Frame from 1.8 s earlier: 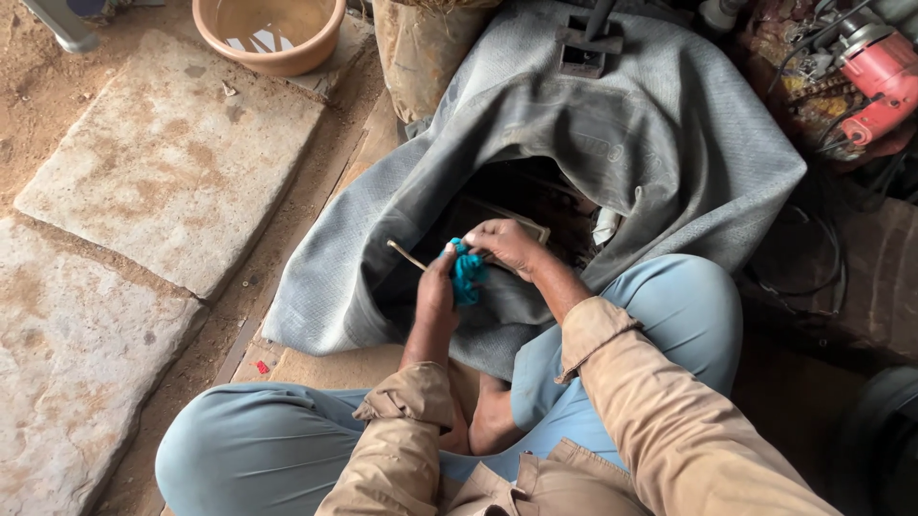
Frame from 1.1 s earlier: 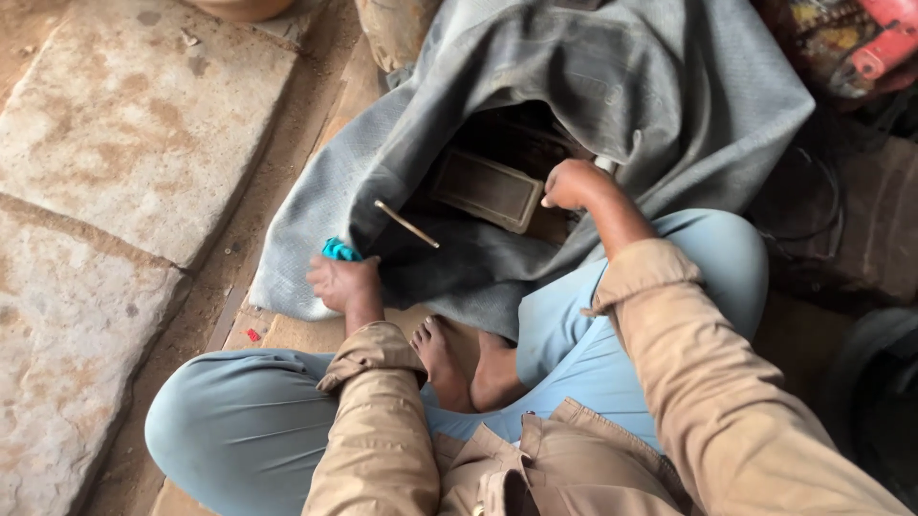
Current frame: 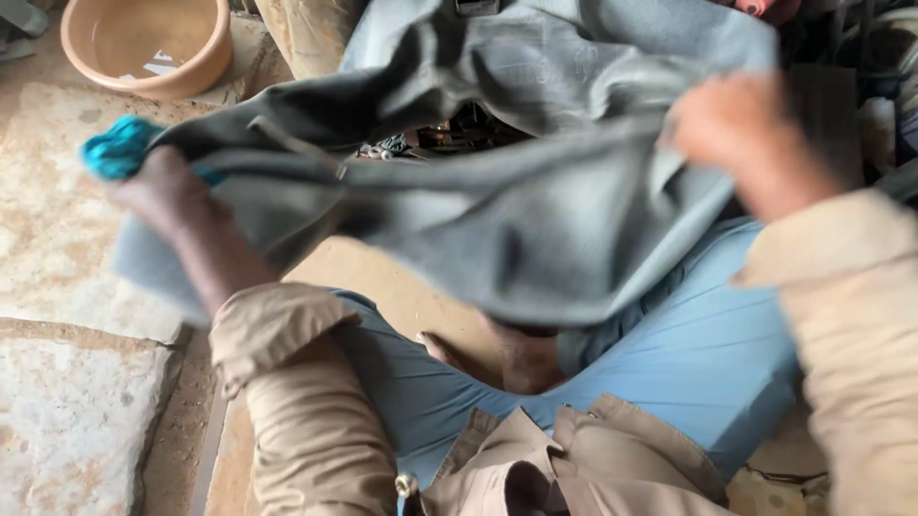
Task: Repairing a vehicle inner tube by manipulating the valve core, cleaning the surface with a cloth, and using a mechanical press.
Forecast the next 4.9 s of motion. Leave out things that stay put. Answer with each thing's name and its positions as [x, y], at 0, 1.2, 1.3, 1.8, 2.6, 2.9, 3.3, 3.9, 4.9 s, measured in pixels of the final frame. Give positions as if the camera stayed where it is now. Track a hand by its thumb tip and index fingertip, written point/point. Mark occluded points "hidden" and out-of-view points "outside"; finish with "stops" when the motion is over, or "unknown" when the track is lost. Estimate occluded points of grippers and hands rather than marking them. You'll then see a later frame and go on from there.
teal cloth: [119, 148] [219, 185] [222, 200] [247, 213] [357, 267] [341, 218] [397, 190] [367, 200] [398, 135]
gray rubber inner tube: [480, 72] [467, 75] [476, 79] [478, 94] [477, 83] [472, 80] [466, 69] [504, 85] [482, 70]
left hand: [164, 151]/[124, 129] [228, 208]/[203, 195] [232, 221]/[218, 211] [257, 230]/[249, 213] [359, 278]/[348, 267] [358, 226]/[342, 220] [398, 143]/[372, 164] [369, 174]/[351, 206] [398, 91]/[382, 126]
right hand: [659, 140]/[679, 129] [519, 224]/[536, 224] [477, 200]/[486, 181] [431, 241]/[433, 176] [447, 244]/[452, 218] [557, 167]/[557, 142] [772, 210]/[756, 216] [719, 232]/[712, 234] [721, 199]/[720, 193]

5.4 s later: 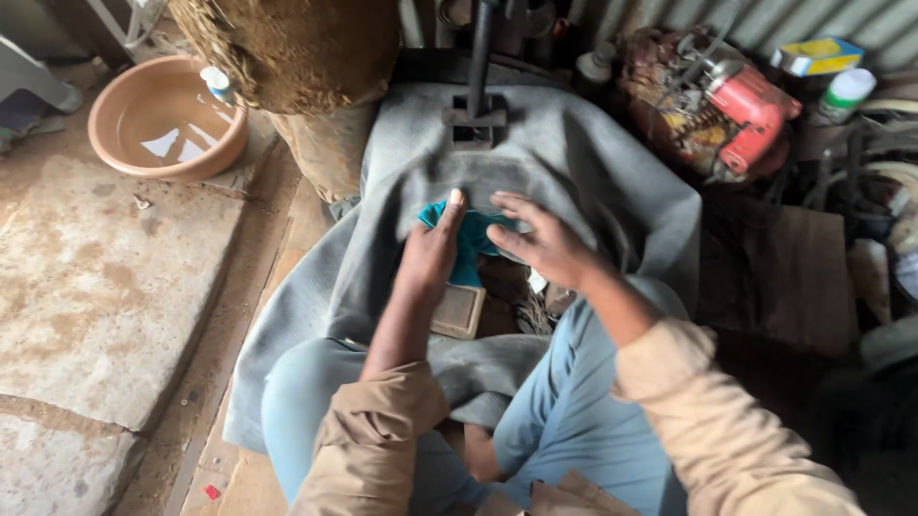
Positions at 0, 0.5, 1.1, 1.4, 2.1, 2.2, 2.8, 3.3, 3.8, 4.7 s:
teal cloth: [466, 235] [549, 223] [524, 223] [525, 225] [528, 221] [530, 219] [516, 242] [495, 196] [530, 197] [525, 203]
red electric drill: [750, 109] [750, 109] [750, 109] [750, 109] [750, 109] [750, 109] [750, 109] [750, 109] [744, 131] [789, 305]
left hand: [456, 199]/[468, 220] [483, 181]/[455, 179] [481, 155]/[428, 139] [496, 149]/[403, 131] [485, 150]/[436, 138] [485, 149]/[436, 139] [478, 233]/[439, 206] [501, 208]/[491, 193] [534, 216]/[530, 181] [527, 224]/[525, 186]
right hand: [500, 233]/[497, 201] [549, 191]/[544, 186] [517, 197]/[520, 199] [522, 196]/[520, 198] [529, 190]/[525, 192] [533, 188]/[528, 191] [534, 200]/[507, 208] [617, 192]/[622, 183] [711, 171]/[756, 172] [738, 350]/[761, 353]

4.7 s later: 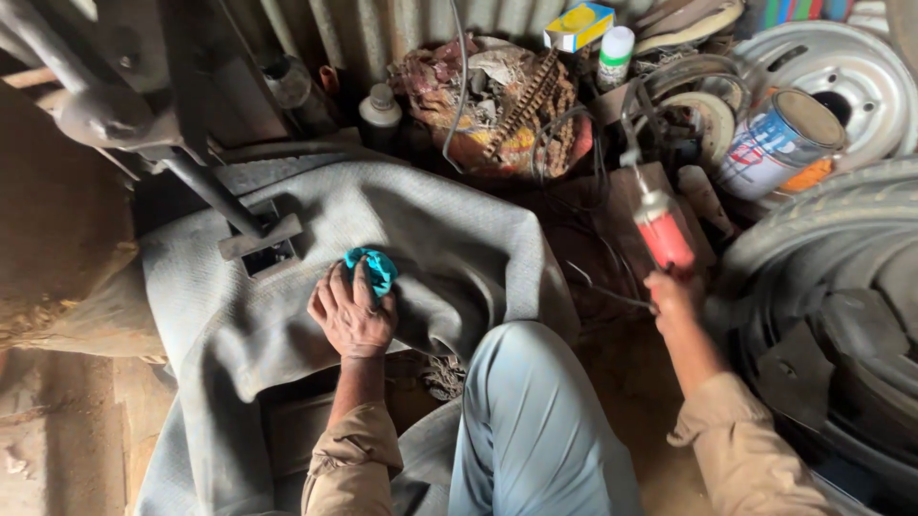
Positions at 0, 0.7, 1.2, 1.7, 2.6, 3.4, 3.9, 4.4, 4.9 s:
red electric drill: [663, 236] [618, 200] stops
bundle of rusty chains: [525, 107] [525, 107] [562, 107] [575, 113] [585, 126] [638, 166] [622, 153] stops
red printed plastic sack: [480, 107] [480, 107] [480, 107] [480, 107] [480, 107] [480, 107] [508, 105] stops
right hand: [648, 277]/[668, 268] [536, 139]/[526, 126] [602, 102]/[600, 89] [599, 157]/[600, 146] [573, 113]/[613, 82] [645, 137]/[669, 119] [430, 88]/[436, 78] unknown

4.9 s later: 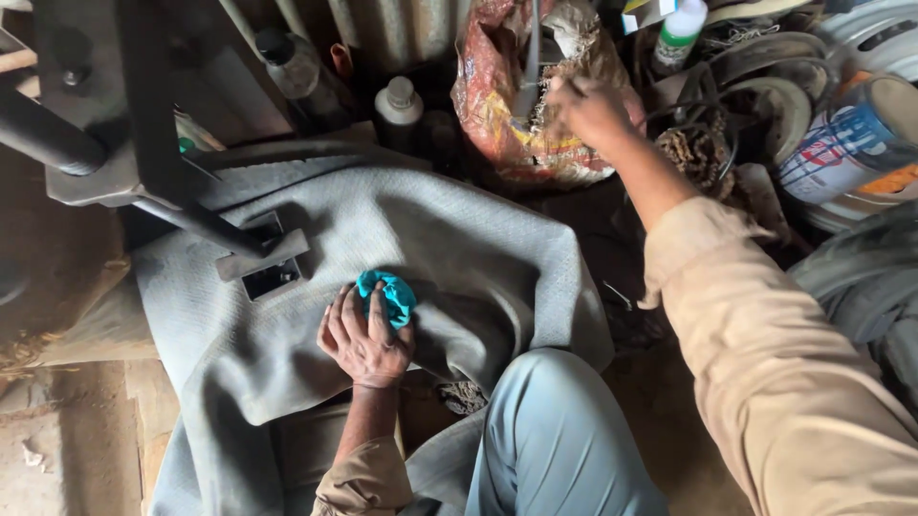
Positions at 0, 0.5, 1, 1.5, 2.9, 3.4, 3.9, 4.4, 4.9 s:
teal cloth: [387, 297] [388, 297] [386, 294] [392, 296] [385, 300] [477, 179] [481, 150] [478, 155] [466, 162]
red printed plastic sack: [542, 97] [543, 94] [528, 102] hidden [535, 115] [546, 94] [560, 90] [568, 100] [559, 101]
left hand: [402, 308]/[375, 281] [405, 307]/[378, 281] [406, 307]/[378, 280] [408, 306]/[381, 281] [402, 312]/[375, 284] [476, 208]/[458, 139] [503, 195]/[514, 167] [498, 198]/[510, 168] [528, 183]/[505, 160]
right hand: [545, 103]/[545, 99] [480, 125]/[508, 100] [590, 141]/[580, 131] unknown

